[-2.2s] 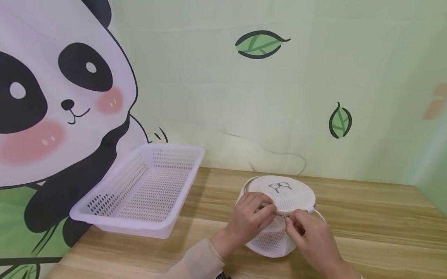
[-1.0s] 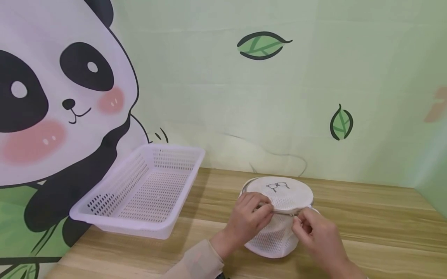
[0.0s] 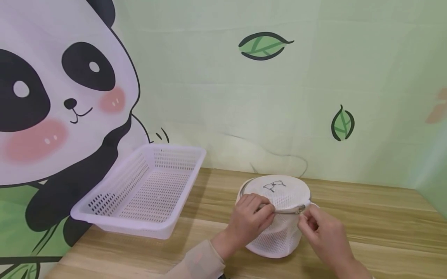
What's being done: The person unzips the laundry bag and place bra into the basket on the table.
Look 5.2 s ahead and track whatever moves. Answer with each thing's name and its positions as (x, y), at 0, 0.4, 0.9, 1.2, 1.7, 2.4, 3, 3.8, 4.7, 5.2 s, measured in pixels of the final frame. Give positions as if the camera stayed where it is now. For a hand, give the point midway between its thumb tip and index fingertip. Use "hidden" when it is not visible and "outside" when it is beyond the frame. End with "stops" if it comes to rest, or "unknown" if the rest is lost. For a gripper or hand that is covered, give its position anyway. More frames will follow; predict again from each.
left hand: (267, 204) (266, 205) (268, 205) (271, 206) (265, 200) (249, 194) (244, 188) stops
right hand: (296, 215) (294, 214) (294, 215) (296, 214) (298, 214) (300, 216) (301, 216) (302, 213) (308, 212) (311, 210)

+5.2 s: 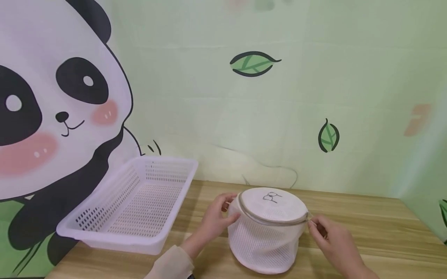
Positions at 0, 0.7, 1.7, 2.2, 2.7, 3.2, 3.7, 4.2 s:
left hand: (235, 199) (233, 207) (232, 213) stops
right hand: (300, 219) (301, 219) (306, 215) (309, 209) (291, 207) (273, 214) (266, 216) (265, 217)

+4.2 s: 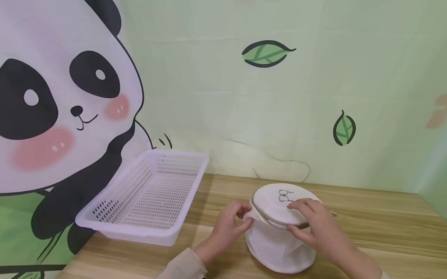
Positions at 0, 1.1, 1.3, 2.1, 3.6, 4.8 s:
right hand: (280, 212) (282, 214) (282, 213) (286, 216) (309, 195) (332, 194)

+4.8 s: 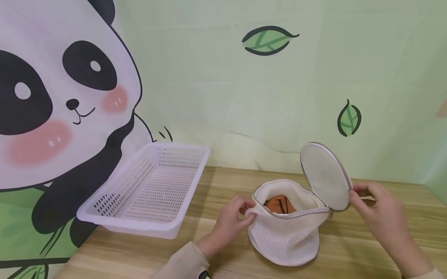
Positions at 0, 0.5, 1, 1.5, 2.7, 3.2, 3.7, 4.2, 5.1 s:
right hand: (337, 186) (342, 191) (350, 196) (354, 200) (357, 210) (356, 212) (354, 218) (358, 217) (339, 199)

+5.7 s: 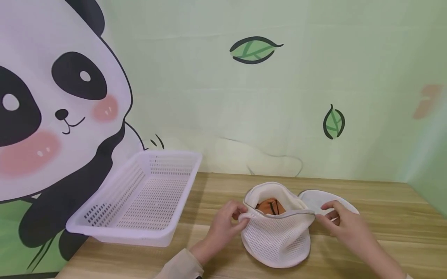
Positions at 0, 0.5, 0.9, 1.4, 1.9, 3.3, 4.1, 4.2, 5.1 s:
left hand: (243, 209) (243, 209) (243, 210) (245, 213) (247, 213) (261, 193) (276, 194) (273, 195) (263, 201)
right hand: (308, 207) (300, 207) (295, 210) (293, 210) (293, 214) (292, 216) stops

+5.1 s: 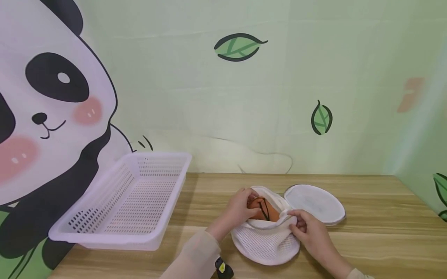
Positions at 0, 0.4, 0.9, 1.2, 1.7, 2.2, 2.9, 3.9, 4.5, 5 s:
orange bra with black straps: (264, 210) (263, 210) (262, 211) (262, 211) (263, 211) (263, 208) (261, 202) (263, 198) (264, 194) (262, 189)
left hand: (254, 198) (252, 200) (251, 201) (251, 201) (250, 200) (248, 195) (242, 188) (239, 183) (238, 180) (234, 176)

